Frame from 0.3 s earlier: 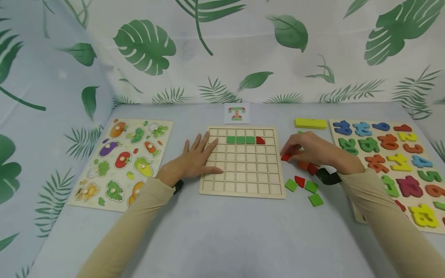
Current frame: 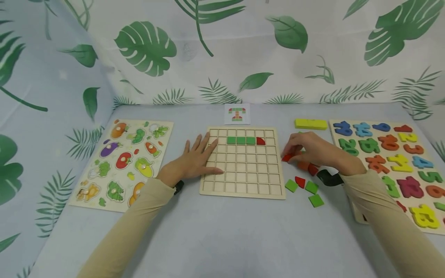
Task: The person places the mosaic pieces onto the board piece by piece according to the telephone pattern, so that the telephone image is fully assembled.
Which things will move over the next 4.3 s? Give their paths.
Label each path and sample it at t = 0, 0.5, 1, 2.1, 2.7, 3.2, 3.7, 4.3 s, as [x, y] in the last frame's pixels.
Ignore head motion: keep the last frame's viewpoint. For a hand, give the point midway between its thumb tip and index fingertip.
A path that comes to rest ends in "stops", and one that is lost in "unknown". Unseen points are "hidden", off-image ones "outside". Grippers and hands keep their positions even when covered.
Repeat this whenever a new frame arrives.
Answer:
red quarter-circle tile: [287, 157] [288, 158] [272, 146] [223, 139] stops
right hand: [293, 160] [293, 160] [278, 149] [230, 139] [229, 139] stops

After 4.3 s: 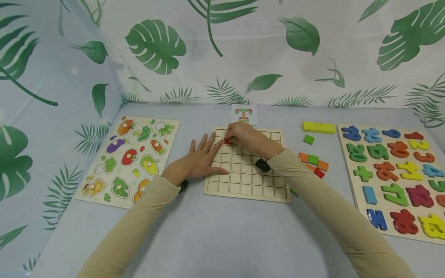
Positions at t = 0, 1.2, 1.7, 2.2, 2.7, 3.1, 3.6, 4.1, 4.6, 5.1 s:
green square tile: [313, 160] [313, 160] [313, 160] [312, 158] [313, 159] [313, 160] [313, 159] [288, 146] [270, 150] [267, 151]
right hand: [233, 142] [303, 151] [317, 161] [317, 160] [318, 160] [318, 161] [318, 160] [295, 148] [278, 147] [275, 150]

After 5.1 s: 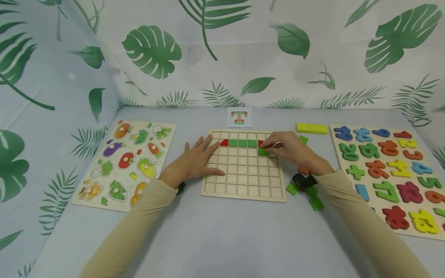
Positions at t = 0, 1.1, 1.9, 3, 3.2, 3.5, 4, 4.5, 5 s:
green square tile: [303, 140] [303, 140] [303, 140] [303, 140] [301, 140] [299, 140] [300, 141] [298, 140] [265, 135]
right hand: [270, 150] [269, 150] [270, 154] [310, 140] [308, 141] [306, 140] [306, 142] [303, 141] [270, 136]

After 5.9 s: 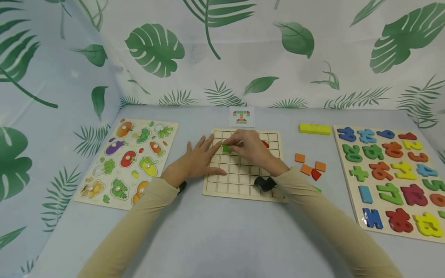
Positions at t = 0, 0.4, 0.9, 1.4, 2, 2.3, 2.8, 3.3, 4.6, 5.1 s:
right hand: [233, 147] [232, 148] [232, 148] [232, 147] [233, 149] [234, 151] [269, 149] [305, 158] stops

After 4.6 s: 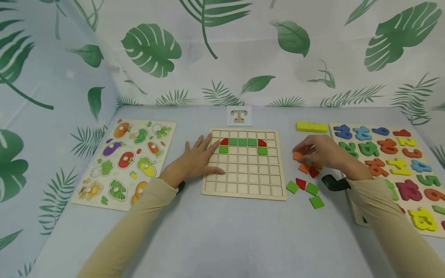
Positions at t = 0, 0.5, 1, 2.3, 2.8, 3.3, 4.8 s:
orange square tile: [298, 156] [298, 156] [275, 144] [243, 149] stops
right hand: [304, 156] [304, 156] [280, 144] [249, 148] [249, 148] [248, 148] [293, 155]

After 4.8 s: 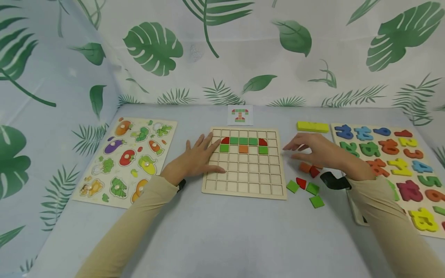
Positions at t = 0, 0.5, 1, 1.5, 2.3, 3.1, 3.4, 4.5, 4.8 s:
orange square tile: [318, 167] [318, 167] [317, 164] [316, 162] [273, 152] [244, 157] stops
right hand: [294, 155] [319, 164] [320, 163] [320, 164] [278, 154] [249, 155] stops

